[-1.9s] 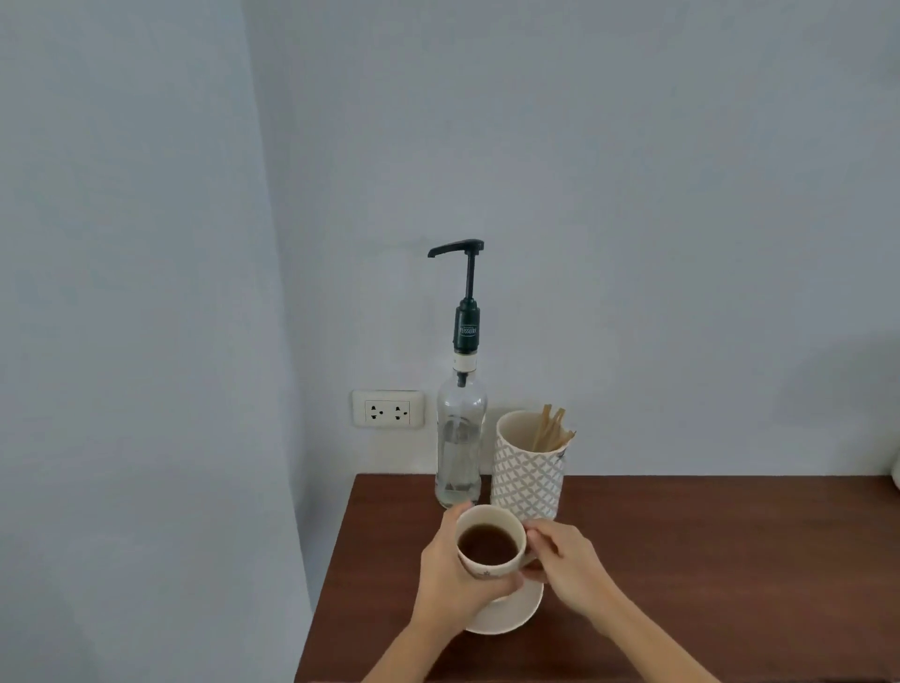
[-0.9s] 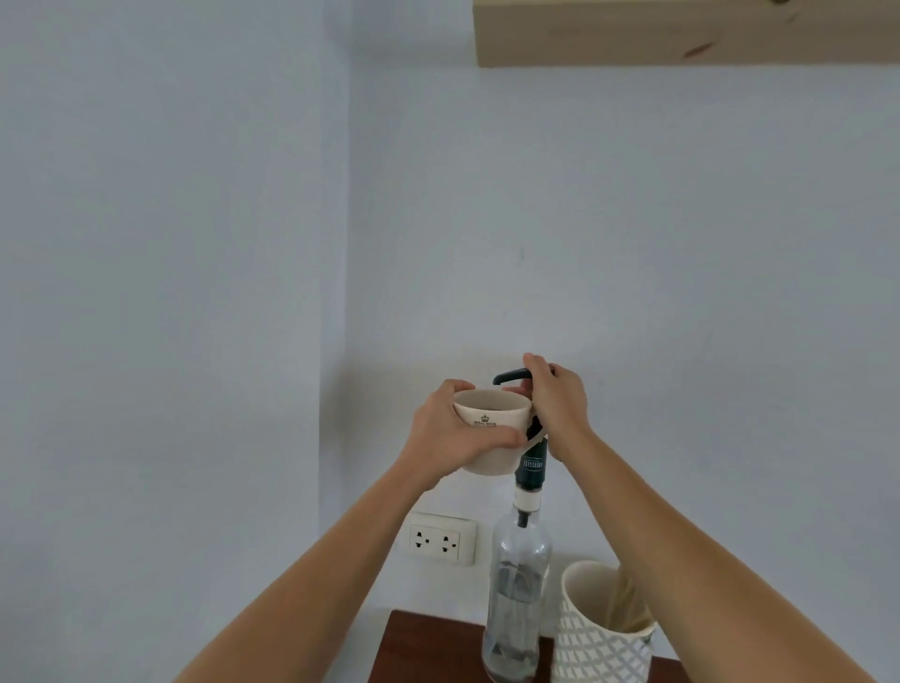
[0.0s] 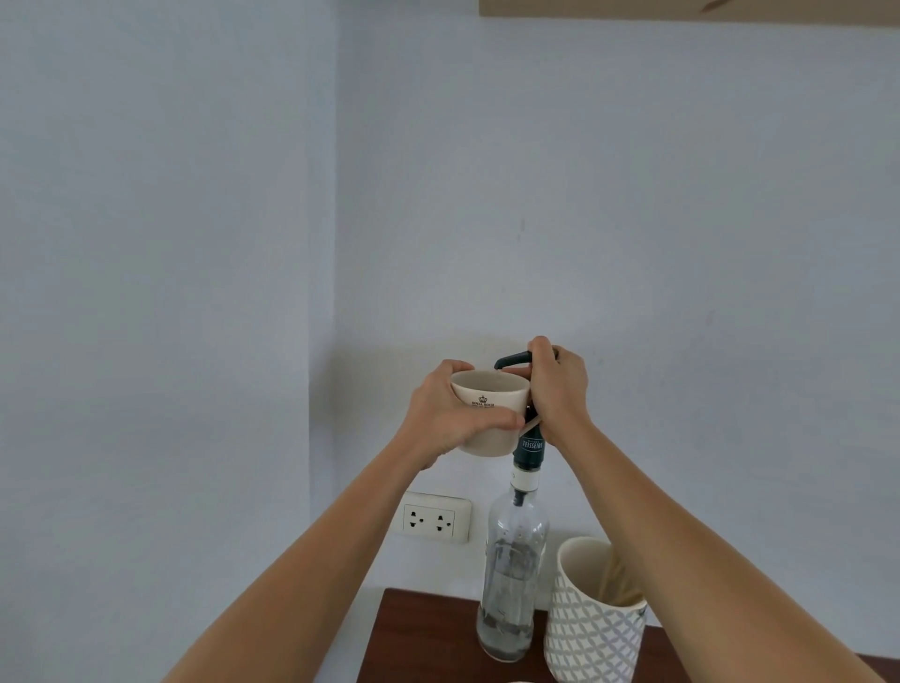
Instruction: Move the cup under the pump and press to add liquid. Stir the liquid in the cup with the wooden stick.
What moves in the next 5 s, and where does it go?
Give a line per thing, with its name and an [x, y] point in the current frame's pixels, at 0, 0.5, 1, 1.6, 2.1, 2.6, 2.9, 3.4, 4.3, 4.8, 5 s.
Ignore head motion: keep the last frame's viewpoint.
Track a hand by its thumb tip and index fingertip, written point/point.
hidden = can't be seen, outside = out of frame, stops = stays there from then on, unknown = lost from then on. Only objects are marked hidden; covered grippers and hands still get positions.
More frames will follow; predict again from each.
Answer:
white coffee cup: [489, 411] [488, 414] [492, 408] [493, 410] [493, 409] [494, 409] [494, 410] [495, 439] outside outside outside
left hand: [525, 418]/[481, 374] [524, 423]/[481, 375] [527, 415]/[485, 368] [528, 417]/[487, 371] [527, 417]/[488, 371] [528, 417]/[489, 371] [528, 418]/[487, 371] [528, 454]/[485, 392] outside/[542, 671] outside outside
right hand: [532, 353]/[506, 370] [528, 358]/[520, 381] [525, 347]/[515, 370] [529, 350]/[523, 366] [530, 353]/[527, 368] [531, 359]/[538, 374] [533, 360]/[537, 377] [581, 350]/[569, 378] outside outside outside/[620, 681]

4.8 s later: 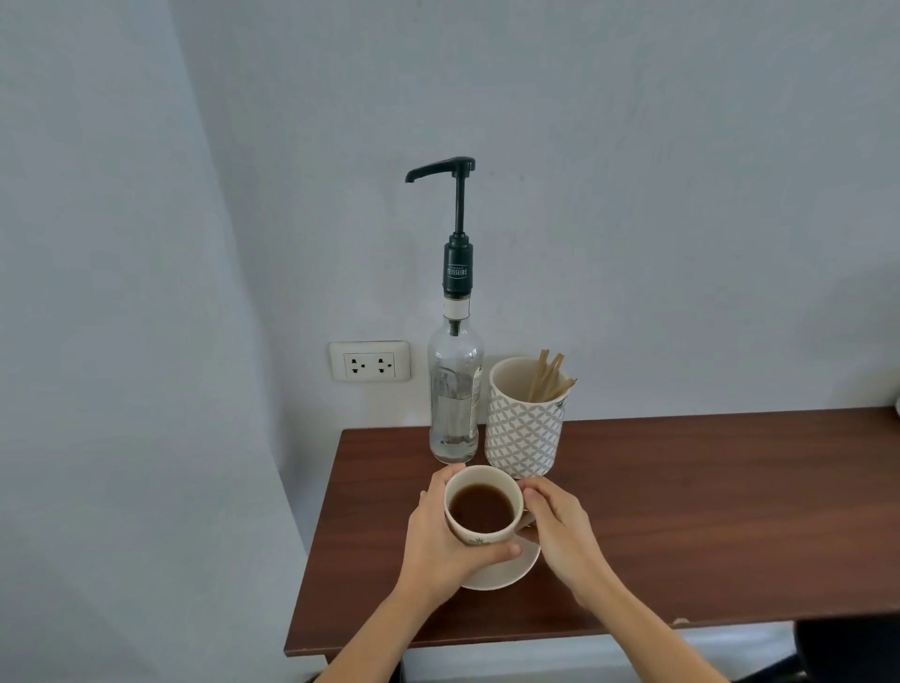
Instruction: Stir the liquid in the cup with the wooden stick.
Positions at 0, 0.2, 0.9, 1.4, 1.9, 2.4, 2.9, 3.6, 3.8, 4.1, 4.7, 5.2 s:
wooden stir stick: hidden hidden [544, 367] [509, 476] [507, 482] [483, 465] [502, 455] [483, 460] [521, 472] [511, 454] [496, 461] [499, 466]
right hand: [528, 493]/[504, 499] [541, 457]/[540, 454] [552, 329]/[554, 334] [508, 423]/[510, 430] [497, 440]/[499, 449] [488, 433]/[481, 439] [500, 418]/[495, 421] [495, 421]/[489, 428] [518, 425]/[514, 425] [512, 417]/[507, 420] [508, 430]/[503, 435] [516, 430]/[511, 433]

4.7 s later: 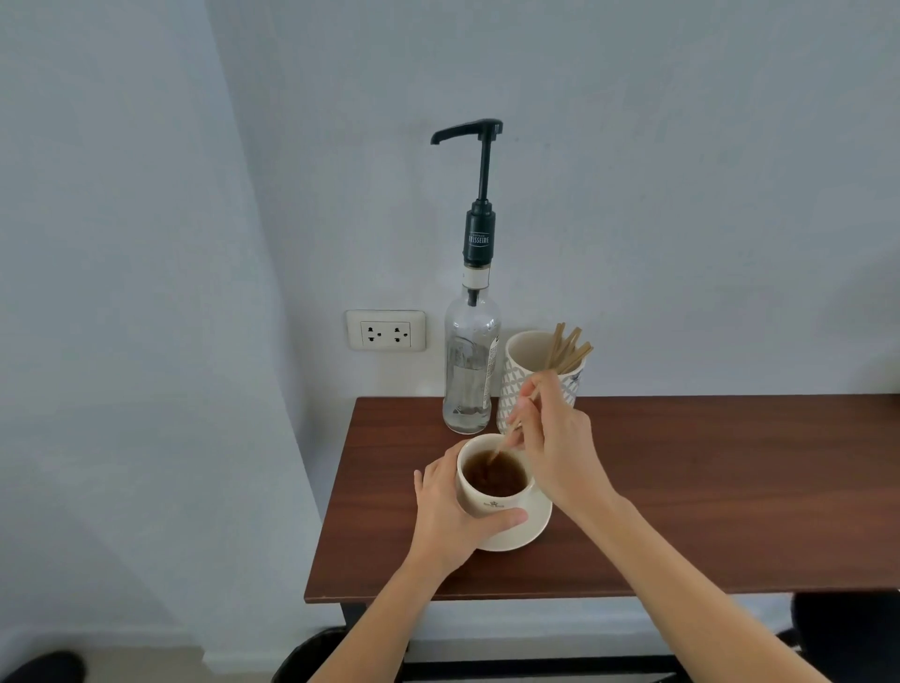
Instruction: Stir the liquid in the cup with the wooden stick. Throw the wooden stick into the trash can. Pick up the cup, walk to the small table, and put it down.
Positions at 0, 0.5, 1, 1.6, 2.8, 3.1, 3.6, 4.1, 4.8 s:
white coffee cup: [496, 479] [496, 480] [496, 478] [501, 483] [501, 483] [501, 483] [501, 483] [501, 483] [503, 553]
white saucer: [503, 511] [503, 511] [503, 511] [503, 511] [503, 511] [503, 511] [503, 511] [495, 511] [497, 575]
wooden stir stick: [510, 430] [514, 435] [563, 411] [528, 383] [270, 665] [270, 665] hidden hidden hidden
left hand: [529, 513]/[487, 442] [530, 516]/[488, 443] [533, 500]/[486, 434] [306, 451]/[332, 455] [231, 442]/[177, 456] [225, 453]/[178, 441] [440, 501]/[428, 457] [470, 515]/[453, 468] [466, 576]/[459, 513]
right hand: [526, 398]/[521, 402] [534, 399]/[529, 401] [594, 385]/[591, 387] [600, 373]/[602, 375] [271, 607]/[287, 589] [242, 537]/[245, 522] [575, 533]/[563, 522] [538, 520]/[544, 510] [533, 607]/[551, 567]

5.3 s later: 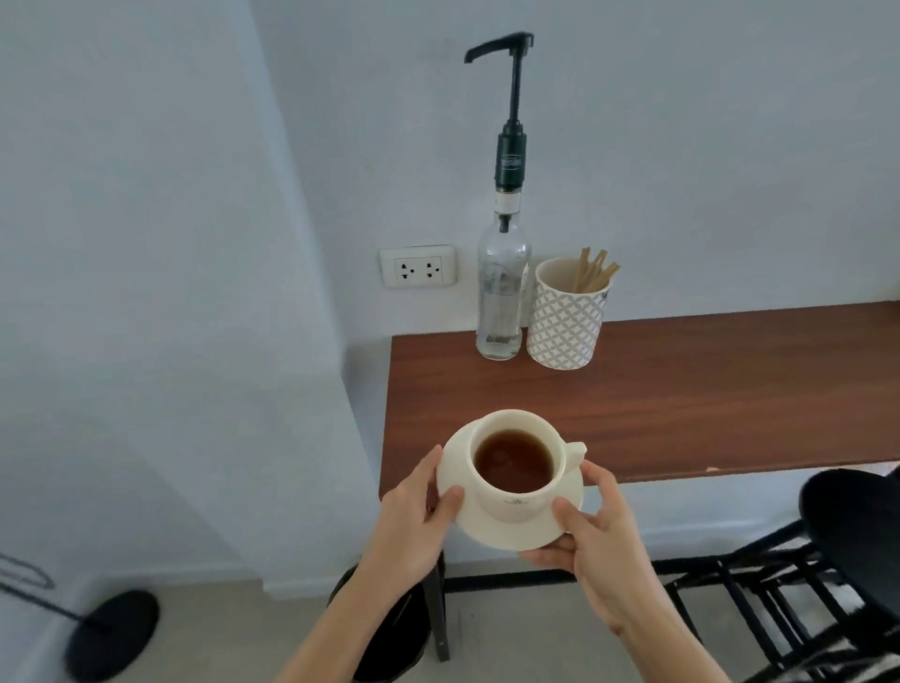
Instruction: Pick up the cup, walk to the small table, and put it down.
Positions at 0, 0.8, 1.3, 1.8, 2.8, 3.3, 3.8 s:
white coffee cup: [515, 465] outside hidden hidden hidden hidden hidden
white saucer: [510, 484] outside hidden hidden hidden hidden hidden
left hand: [460, 483]/[449, 440] outside unknown
right hand: [553, 502]/[561, 465] outside unknown

